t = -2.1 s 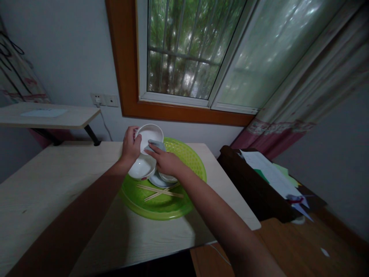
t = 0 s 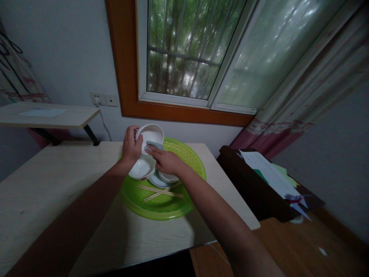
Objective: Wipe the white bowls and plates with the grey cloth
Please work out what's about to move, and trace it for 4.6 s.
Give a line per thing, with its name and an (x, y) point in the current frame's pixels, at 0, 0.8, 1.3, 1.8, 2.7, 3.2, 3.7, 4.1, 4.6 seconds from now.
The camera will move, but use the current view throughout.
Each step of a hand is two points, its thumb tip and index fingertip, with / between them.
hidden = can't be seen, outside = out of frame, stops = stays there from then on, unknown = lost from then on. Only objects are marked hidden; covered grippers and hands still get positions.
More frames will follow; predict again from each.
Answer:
grey cloth: (155, 146) (160, 139) (160, 144) (163, 141) (156, 147) (161, 142) stops
right hand: (157, 162)/(145, 150) (162, 153)/(155, 141) (159, 152)/(151, 143) (164, 149)/(159, 146) (157, 165)/(143, 151) (162, 157)/(152, 148) (163, 151)/(154, 142) (163, 147)/(159, 145) (159, 149)/(157, 147)

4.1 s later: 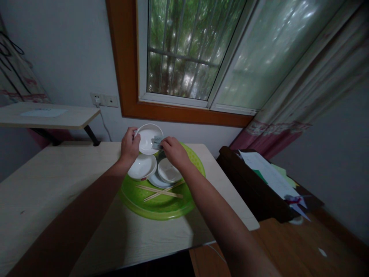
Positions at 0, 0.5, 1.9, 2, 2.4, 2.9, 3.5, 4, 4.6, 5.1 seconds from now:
grey cloth: (157, 142) (158, 143) (155, 139) (154, 140) (148, 143) (155, 136) (157, 136) (155, 138) (149, 142) (153, 137)
left hand: (139, 135)/(139, 131) (144, 138)/(145, 134) (142, 136)/(141, 132) (141, 136)/(141, 132) (142, 137)/(142, 131) (143, 136)/(142, 132) (143, 140)/(143, 136) (143, 137)/(145, 134) (141, 138)/(141, 130) (142, 138)/(145, 126)
right hand: (163, 148)/(159, 146) (159, 149)/(156, 148) (152, 161)/(151, 149) (150, 162)/(149, 151) (145, 168)/(141, 152) (157, 155)/(153, 145) (161, 150)/(159, 149) (160, 150)/(157, 149) (151, 164)/(145, 151) (155, 156)/(152, 146)

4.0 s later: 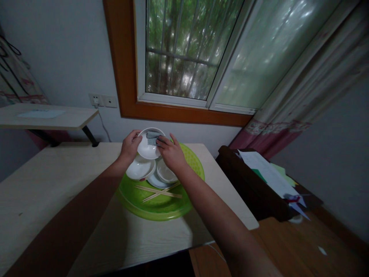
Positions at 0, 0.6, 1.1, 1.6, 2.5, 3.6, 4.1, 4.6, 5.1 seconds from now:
grey cloth: (153, 138) (148, 142) (152, 137) (150, 142) (155, 135) (152, 143) (151, 140) (148, 149) (153, 138)
left hand: (142, 137)/(143, 135) (140, 138)/(139, 131) (141, 138)/(143, 126) (140, 138)/(142, 129) (141, 137)/(141, 131) (141, 134)/(140, 136) (137, 135)/(135, 132) (143, 138)/(139, 133) (142, 136)/(139, 132)
right hand: (159, 150)/(156, 149) (150, 165)/(143, 151) (154, 156)/(151, 146) (148, 161)/(147, 151) (154, 157)/(153, 145) (158, 151)/(157, 152) (157, 157)/(151, 153) (152, 165)/(142, 148) (161, 152)/(153, 145)

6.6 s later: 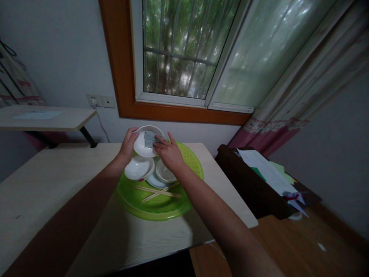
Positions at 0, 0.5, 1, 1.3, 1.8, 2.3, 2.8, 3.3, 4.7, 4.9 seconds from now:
grey cloth: (150, 139) (151, 138) (144, 143) (148, 139) (148, 141) (147, 142) (146, 142) (146, 142) (154, 140) (150, 146)
left hand: (138, 133)/(139, 131) (137, 136)/(133, 132) (139, 138)/(132, 132) (138, 137)/(131, 132) (139, 136)/(130, 132) (138, 137)/(130, 132) (138, 137)/(130, 132) (137, 135)/(130, 132) (142, 137)/(145, 133) (139, 136)/(143, 131)
right hand: (155, 152)/(153, 151) (156, 154)/(151, 150) (153, 164)/(139, 152) (155, 156)/(146, 150) (155, 159)/(144, 152) (155, 158)/(144, 153) (155, 158)/(144, 154) (155, 158)/(145, 152) (153, 157)/(153, 146) (150, 161)/(150, 155)

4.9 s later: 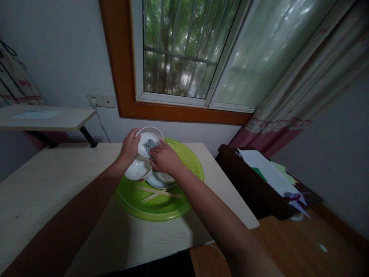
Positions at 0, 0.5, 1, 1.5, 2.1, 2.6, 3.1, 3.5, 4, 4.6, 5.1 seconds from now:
white bowl with red pattern: (149, 142) (154, 147) (150, 140) (148, 147) (151, 143) (146, 139) (152, 144) (155, 145) (156, 141) (158, 143) (151, 143)
grey cloth: (150, 145) (151, 145) (153, 141) (151, 145) (145, 149) (168, 151) (163, 162) (162, 160) (164, 157) (166, 162) (168, 170)
left hand: (139, 136)/(143, 131) (145, 138)/(150, 136) unknown
right hand: (150, 160)/(150, 155) (146, 164)/(146, 145) (155, 153)/(152, 152) (158, 153)/(155, 154) (152, 167)/(140, 155) (169, 142)/(166, 139) (159, 147)/(159, 142) (160, 149)/(162, 141) (158, 147)/(164, 136) (159, 153)/(166, 138) (160, 165)/(167, 143)

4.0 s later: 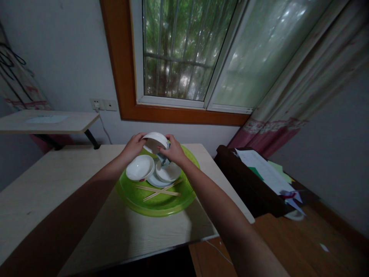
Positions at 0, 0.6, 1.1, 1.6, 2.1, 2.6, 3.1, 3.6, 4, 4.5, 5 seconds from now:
white bowl with red pattern: (156, 142) (158, 144) (151, 144) (151, 142) (151, 141) (151, 143) (146, 148) (137, 158) (136, 161) (136, 164) (139, 161)
grey cloth: (164, 158) (166, 162) (167, 170) (166, 170) (163, 167) (170, 146) (160, 144) (144, 148) (144, 151) (143, 152) (153, 154)
left hand: (147, 139)/(150, 136) (152, 140)/(155, 140) (148, 140)/(149, 138) (144, 136)/(147, 134) (147, 141)/(149, 132) (149, 143)/(149, 140) (142, 147)/(146, 142) (131, 158)/(137, 148) (132, 160)/(138, 152) stops
right hand: (158, 148)/(163, 138) (159, 154)/(165, 140) (160, 165)/(167, 144) (170, 171)/(170, 165) (165, 175)/(164, 162) (175, 143)/(176, 139) (164, 142)/(163, 136) (148, 161)/(143, 147) (148, 162)/(143, 150) (146, 163)/(142, 152) (152, 157)/(150, 151)

